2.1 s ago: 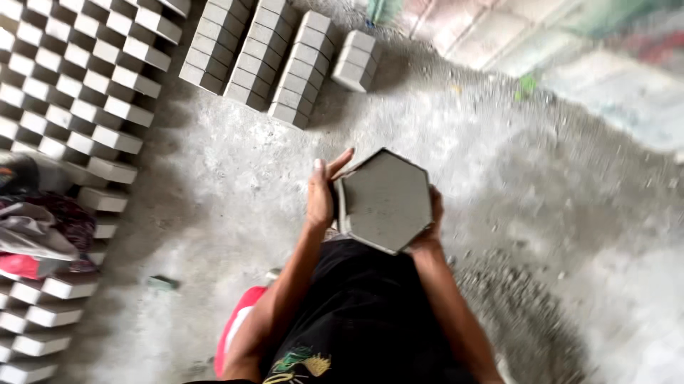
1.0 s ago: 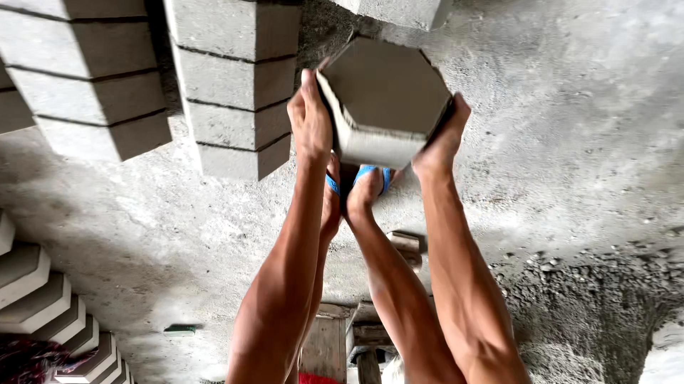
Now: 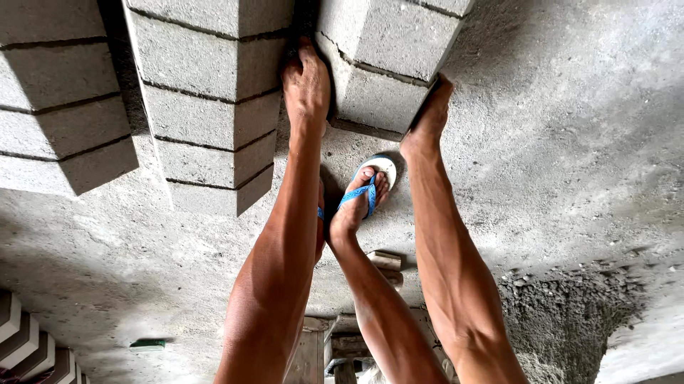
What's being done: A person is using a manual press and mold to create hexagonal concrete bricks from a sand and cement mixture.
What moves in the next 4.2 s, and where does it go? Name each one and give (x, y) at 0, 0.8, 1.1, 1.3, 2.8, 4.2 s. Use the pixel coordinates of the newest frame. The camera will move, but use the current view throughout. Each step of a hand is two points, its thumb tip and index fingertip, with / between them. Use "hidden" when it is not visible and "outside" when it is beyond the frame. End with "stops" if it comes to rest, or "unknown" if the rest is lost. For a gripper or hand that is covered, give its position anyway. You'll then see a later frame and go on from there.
black hexagonal base plate: (366, 130) (362, 126) (361, 136) (355, 133) outside outside
left hand: (302, 39)/(323, 66) (296, 43)/(311, 68) (293, 88)/(300, 92) (295, 119)/(299, 118) outside outside
right hand: (443, 79)/(428, 93) (436, 82)/(426, 103) (406, 120)/(406, 105) (404, 151)/(401, 141) outside outside

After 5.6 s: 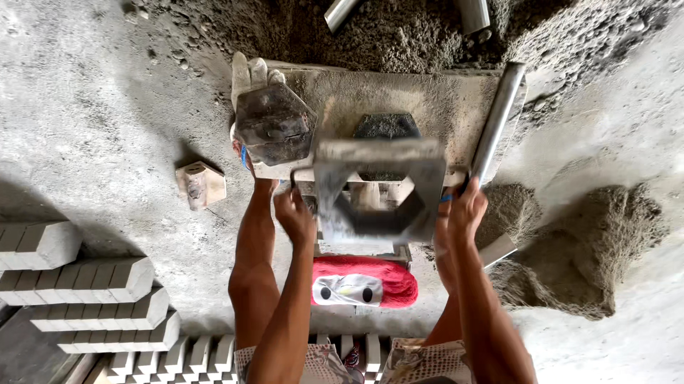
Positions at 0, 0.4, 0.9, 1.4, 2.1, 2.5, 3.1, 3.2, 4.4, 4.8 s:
steel mold with hexagonal cavity and handles: (378, 192) (390, 133) (384, 135) (390, 129) stops
metal scraper plate: (340, 13) (340, 13) (340, 13) (340, 13) (340, 13) (340, 13) outside outside outside outside
metal scraper plate: (473, 15) (473, 15) (473, 15) (473, 15) outside outside outside outside outside outside
left hand: (295, 190)/(296, 188) (346, 145)/(323, 129) (344, 157)/(317, 137) (424, 255)/(423, 227) outside outside outside outside outside outside
right hand: (477, 178)/(454, 199) (485, 121)/(464, 127) (476, 134)/(475, 127) (433, 222)/(456, 208) (474, 29)/(482, 34) outside outside outside outside/(449, 12) (442, 14)/(438, 6)

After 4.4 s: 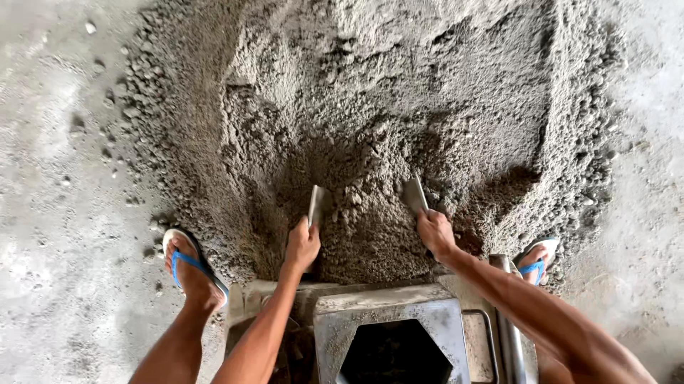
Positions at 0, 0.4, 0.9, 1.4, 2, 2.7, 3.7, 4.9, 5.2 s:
steel mold with hexagonal cavity and handles: (392, 347) (392, 347) (392, 347) (392, 347) (392, 347) (392, 347) (392, 347) (383, 333) (402, 329)
metal scraper plate: (316, 208) (320, 207) (309, 217) (353, 329) (341, 351) (360, 339) (398, 357) (341, 230) (341, 230)
metal scraper plate: (416, 198) (414, 193) (435, 173) (470, 329) (435, 359) outside outside (426, 222) (426, 222)
left hand: (315, 225)/(309, 223) (322, 233)/(322, 229) (315, 234)/(314, 235) (341, 338)/(338, 336) outside/(339, 349) (340, 368)/(364, 334) outside/(374, 348) (293, 325)/(285, 322) (294, 310)/(296, 313)
right hand: (417, 213)/(415, 222) (411, 223)/(406, 217) (427, 191)/(421, 203) (483, 340)/(471, 339) (452, 364)/(424, 344) outside outside (475, 317)/(481, 297) (482, 322)/(483, 342)

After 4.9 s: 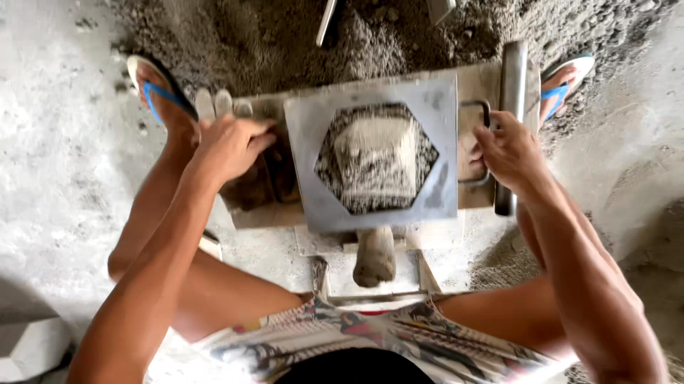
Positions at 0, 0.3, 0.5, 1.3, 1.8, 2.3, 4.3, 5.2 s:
steel mold with hexagonal cavity and handles: (374, 155) (392, 152) (393, 149) (380, 149) stops
hexagonal wooden tamper: (170, 294) (170, 294) (170, 294) (192, 268) (36, 269) (389, 156) (381, 152) (391, 162)
steel pipe: (510, 126) (510, 126) (510, 126) (510, 126) (511, 122) (512, 118) (395, 222) (489, 203)
left hand: (273, 136)/(267, 138) (277, 128)/(279, 131) (277, 129)/(272, 131) (220, 251)/(184, 246) (101, 245)/(63, 231) (427, 156)/(404, 99) (351, 154)/(336, 122) (400, 161)/(382, 112)
right hand: (478, 125)/(488, 109) (485, 132)/(483, 154) (494, 129)/(488, 146) (133, 231)/(132, 222) (233, 151)/(231, 148) (495, 115)/(520, 100) (397, 193)/(383, 222) (485, 169)/(460, 192)

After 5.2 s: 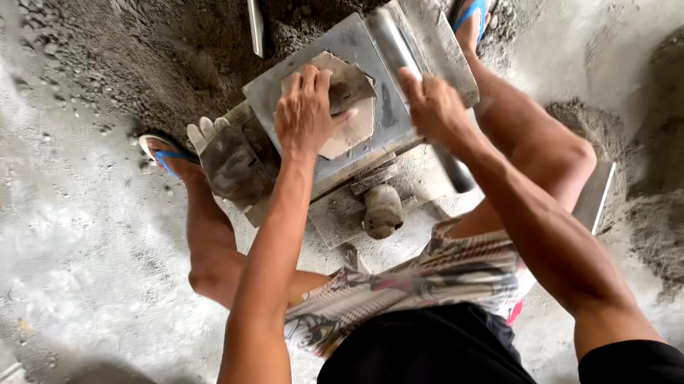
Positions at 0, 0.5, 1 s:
hexagonal wooden tamper: (331, 105) (327, 109) (153, 217)
steel pipe: (420, 101) (383, 62) hidden
left hand: (354, 113)/(318, 79) (346, 116)/(319, 80) (158, 217)/(105, 225)
right hand: (400, 75)/(400, 108) (363, 110)/(335, 70) (163, 204)/(118, 193)

